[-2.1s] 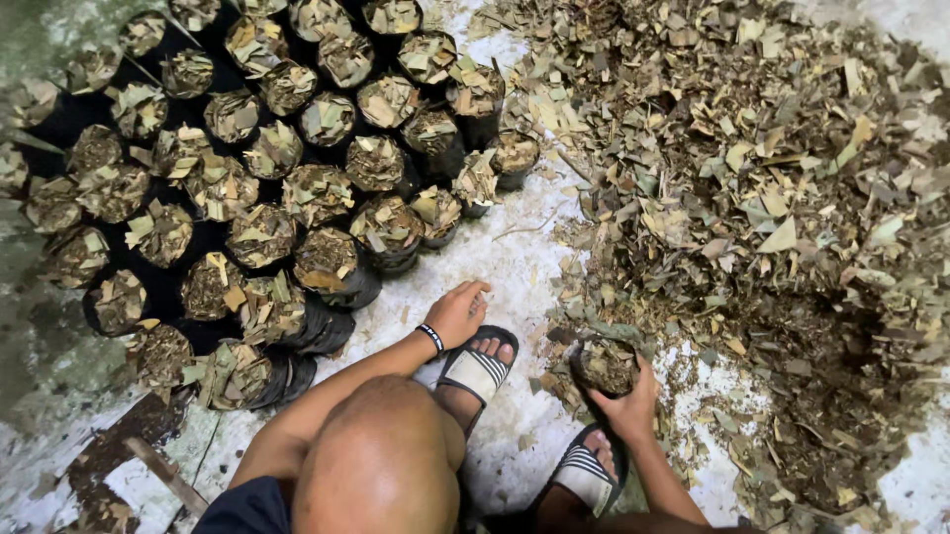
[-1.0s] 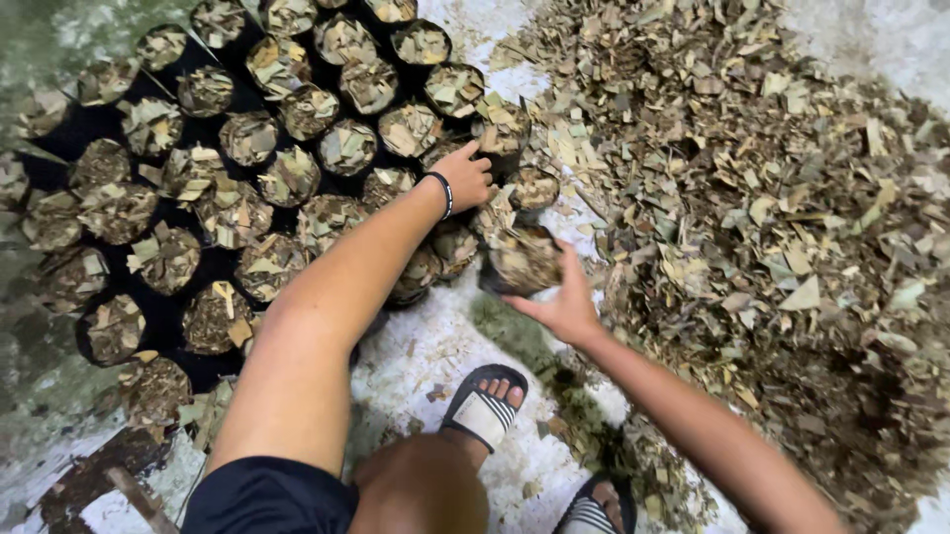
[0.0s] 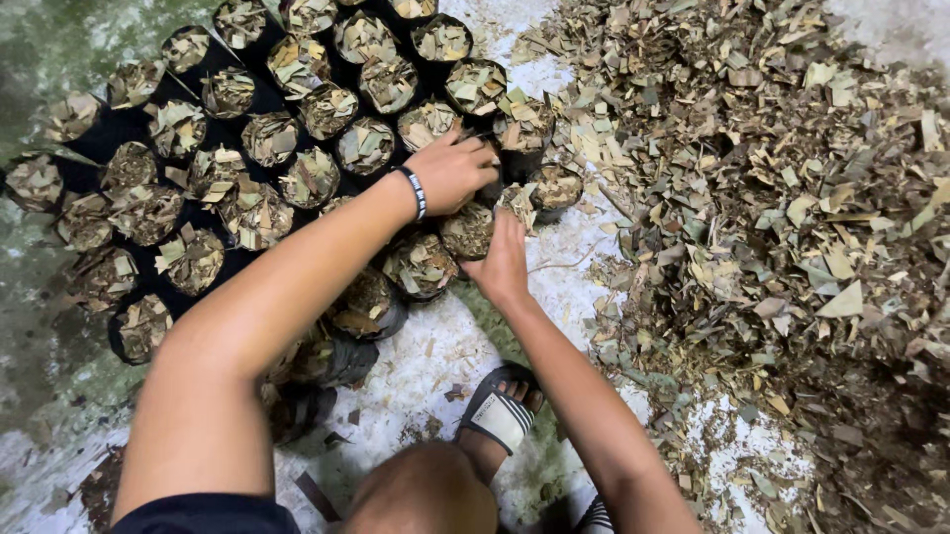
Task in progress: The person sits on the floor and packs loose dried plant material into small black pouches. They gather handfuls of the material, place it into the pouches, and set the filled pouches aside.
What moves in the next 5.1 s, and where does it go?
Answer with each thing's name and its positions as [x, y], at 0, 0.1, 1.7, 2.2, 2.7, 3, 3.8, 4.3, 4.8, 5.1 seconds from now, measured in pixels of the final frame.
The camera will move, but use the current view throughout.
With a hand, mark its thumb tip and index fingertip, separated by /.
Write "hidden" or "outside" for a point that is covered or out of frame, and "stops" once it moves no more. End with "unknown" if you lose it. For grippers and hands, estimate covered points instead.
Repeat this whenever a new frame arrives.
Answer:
black pouch filled with dried leaves: [468, 231] [469, 238] hidden hidden hidden [439, 208] stops
small black plastic pouch: hidden hidden outside outside outside outside [603, 436] [610, 412] [607, 426] [611, 426]
flat black plastic pouch: hidden hidden outside outside outside outside [537, 354] [505, 315] stops
left hand: [473, 191]/[488, 181] [479, 217]/[491, 194] [545, 497]/[537, 474] unknown
right hand: [463, 260]/[497, 206] [462, 258]/[496, 205] outside outside outside outside [592, 426]/[596, 413] [602, 431]/[602, 414] [627, 448]/[629, 441] [663, 448]/[687, 441]

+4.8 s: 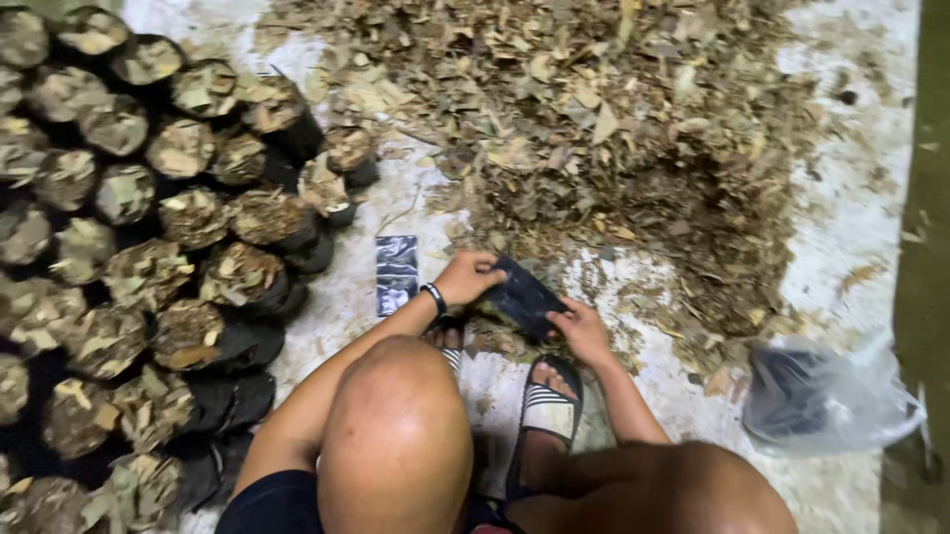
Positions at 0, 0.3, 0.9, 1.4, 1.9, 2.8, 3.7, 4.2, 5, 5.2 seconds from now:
small black plastic pouch: [522, 298] [524, 293] [520, 277] [518, 263] [531, 262] stops
flat black plastic pouch: [396, 274] [396, 274] [396, 274] [413, 272] [497, 276] [506, 262] [515, 277] [505, 292] [389, 288] [384, 292]
flat black plastic pouch: hidden hidden hidden hidden hidden hidden hidden [512, 296] [627, 279] [549, 278]
left hand: [502, 277]/[499, 271] [506, 291]/[504, 289] [479, 282]/[478, 271] [410, 263]/[392, 247] [477, 281]/[474, 267] [497, 280]/[498, 273] [517, 299]/[513, 276] [507, 293]/[504, 298] [399, 313]/[388, 327] [444, 334]/[443, 337]
right hand: [551, 315]/[549, 310] [573, 296]/[587, 280] [544, 285]/[547, 275] [521, 295]/[531, 271] [511, 289]/[515, 267] [513, 286]/[512, 277] [519, 291]/[522, 298] [521, 285]/[528, 286] [637, 274]/[639, 271] [580, 274]/[580, 270]

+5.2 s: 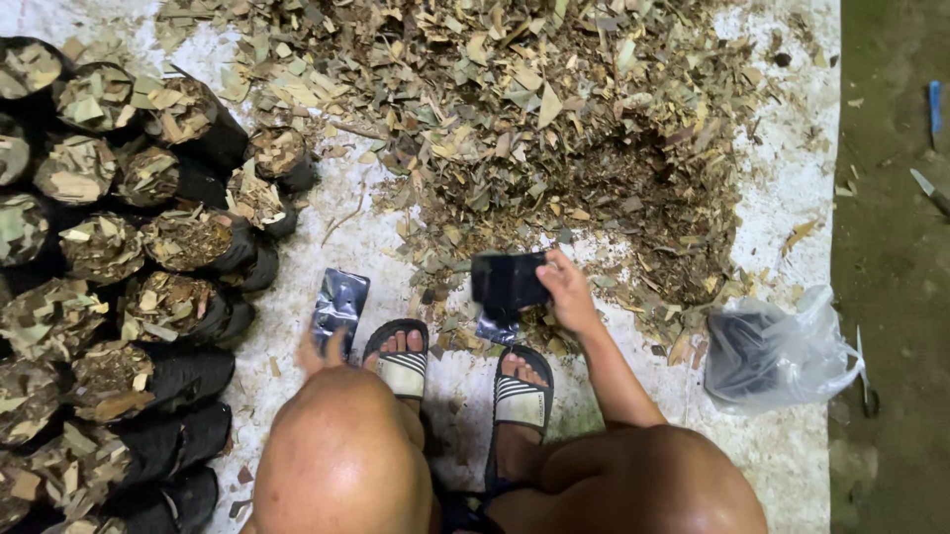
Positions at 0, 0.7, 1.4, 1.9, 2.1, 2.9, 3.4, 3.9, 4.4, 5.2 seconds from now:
small black plastic pouch: [499, 316] [500, 290] [482, 248] [490, 284] [486, 290] [481, 275] [488, 276] [487, 288] [481, 283] [488, 279]
flat black plastic pouch: [509, 279] [411, 274] [397, 277] stops
left hand: [408, 348]/[407, 350] [385, 273]/[374, 258] [486, 282]/[482, 284] [469, 291]/[473, 284] [479, 286]/[472, 283] [462, 285]/[457, 272] [447, 281]/[456, 262] [460, 286]/[473, 271] [458, 284]/[461, 266] [457, 282]/[460, 265]
right hand: [540, 272]/[540, 267] [518, 290]/[526, 265] [488, 293]/[507, 294] [520, 282]/[524, 285] [495, 292]/[505, 285] [505, 295]/[511, 280] [532, 292]/[534, 279] [513, 297]/[523, 279] [479, 330]/[481, 305] [500, 333]/[491, 321]

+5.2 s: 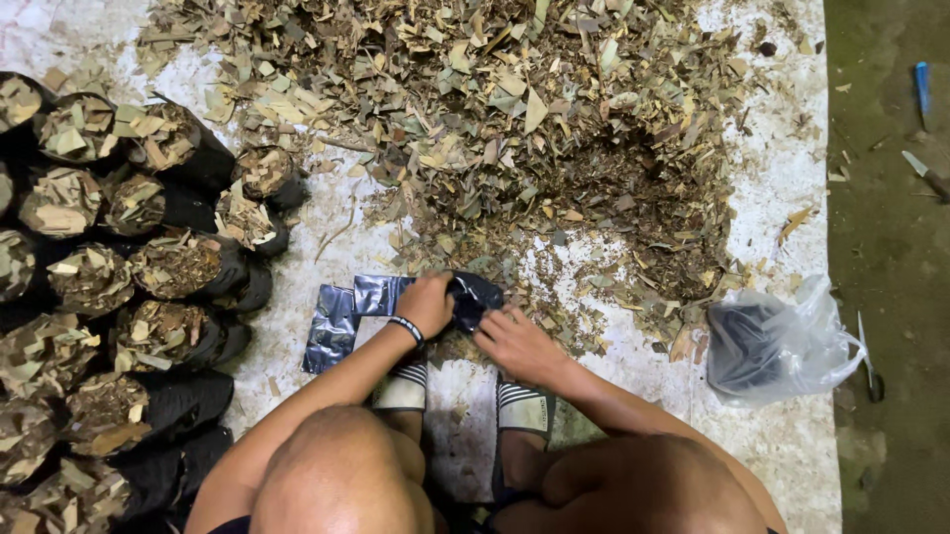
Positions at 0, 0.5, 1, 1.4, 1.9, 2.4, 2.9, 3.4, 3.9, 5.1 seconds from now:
small black plastic pouch: [473, 300] [480, 300] [491, 297] [482, 317] [475, 318] [464, 330] [479, 324] [471, 304] [471, 298] [459, 314]
left hand: [448, 295]/[451, 278] [456, 303]/[476, 279] [473, 304]/[473, 296] [460, 302]/[465, 300] [463, 303]/[465, 286] [448, 300]/[453, 290] [462, 308]/[480, 297] [449, 295]/[464, 281] [455, 293]/[458, 265] [447, 297]/[460, 280]
right hand: [494, 345]/[484, 334] [492, 309]/[497, 298] [518, 291]/[516, 282] [509, 303]/[502, 296] [497, 304]/[499, 290] [491, 318]/[490, 309] [500, 300]/[499, 288] [492, 314]/[482, 300] [490, 336]/[478, 328] [485, 339]/[476, 319]

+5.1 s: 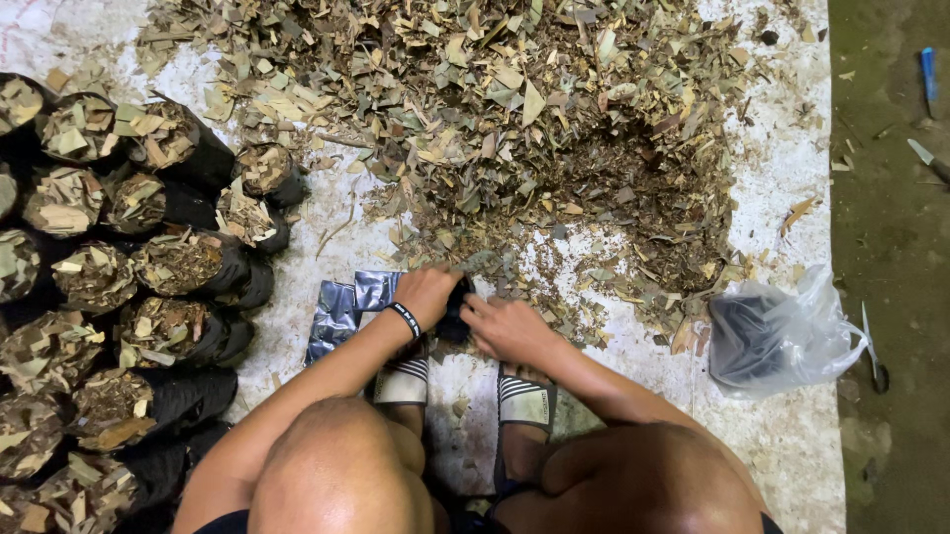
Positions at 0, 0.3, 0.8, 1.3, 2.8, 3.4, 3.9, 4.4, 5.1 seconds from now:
small black plastic pouch: [456, 310] [458, 310] [464, 294] [472, 311] [489, 303] [487, 282] [487, 272] [487, 277] [491, 285]
handful of dried leaves: hidden hidden hidden [511, 126] [544, 213] [536, 230] [522, 241] [523, 241] [557, 231]
left hand: [444, 293]/[456, 277] [443, 288]/[450, 287] [444, 286]/[457, 278] [446, 294]/[462, 286] [464, 298]/[475, 281] [461, 279]/[471, 255] [462, 282]/[475, 247] [461, 283]/[478, 254] [465, 293]/[480, 261]
right hand: [481, 334]/[472, 314] [491, 323]/[481, 317] [496, 312]/[491, 299] [518, 180]/[490, 148] [548, 229]/[551, 200] [539, 259]/[525, 199] [530, 260]/[509, 206] [534, 253]/[528, 242] [543, 240]/[564, 203]

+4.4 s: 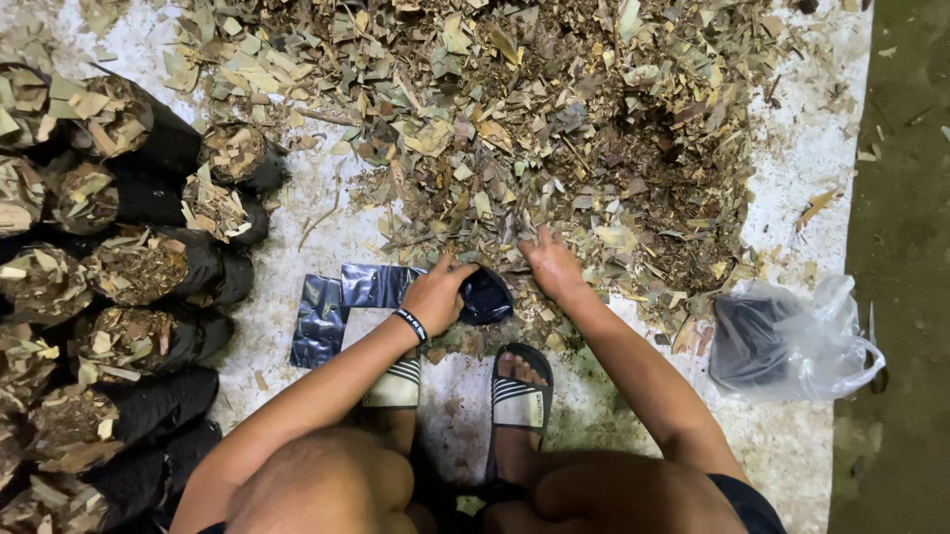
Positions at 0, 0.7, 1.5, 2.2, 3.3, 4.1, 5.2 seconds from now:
handful of dried leaves: [522, 237] [562, 235] [501, 282] [483, 299] [482, 307] [485, 300] [485, 300]
left hand: [454, 301]/[475, 268] [459, 311]/[477, 275] [467, 316]/[467, 290] [469, 314]/[479, 262] [464, 328]/[486, 271] [465, 329]/[472, 275] [465, 326]/[470, 271]
right hand: [534, 256]/[529, 241] [547, 249]/[572, 206] [504, 276]/[505, 280] [504, 304]/[486, 291] [494, 345]/[478, 298] [584, 201]/[578, 204] [503, 268]/[491, 217]

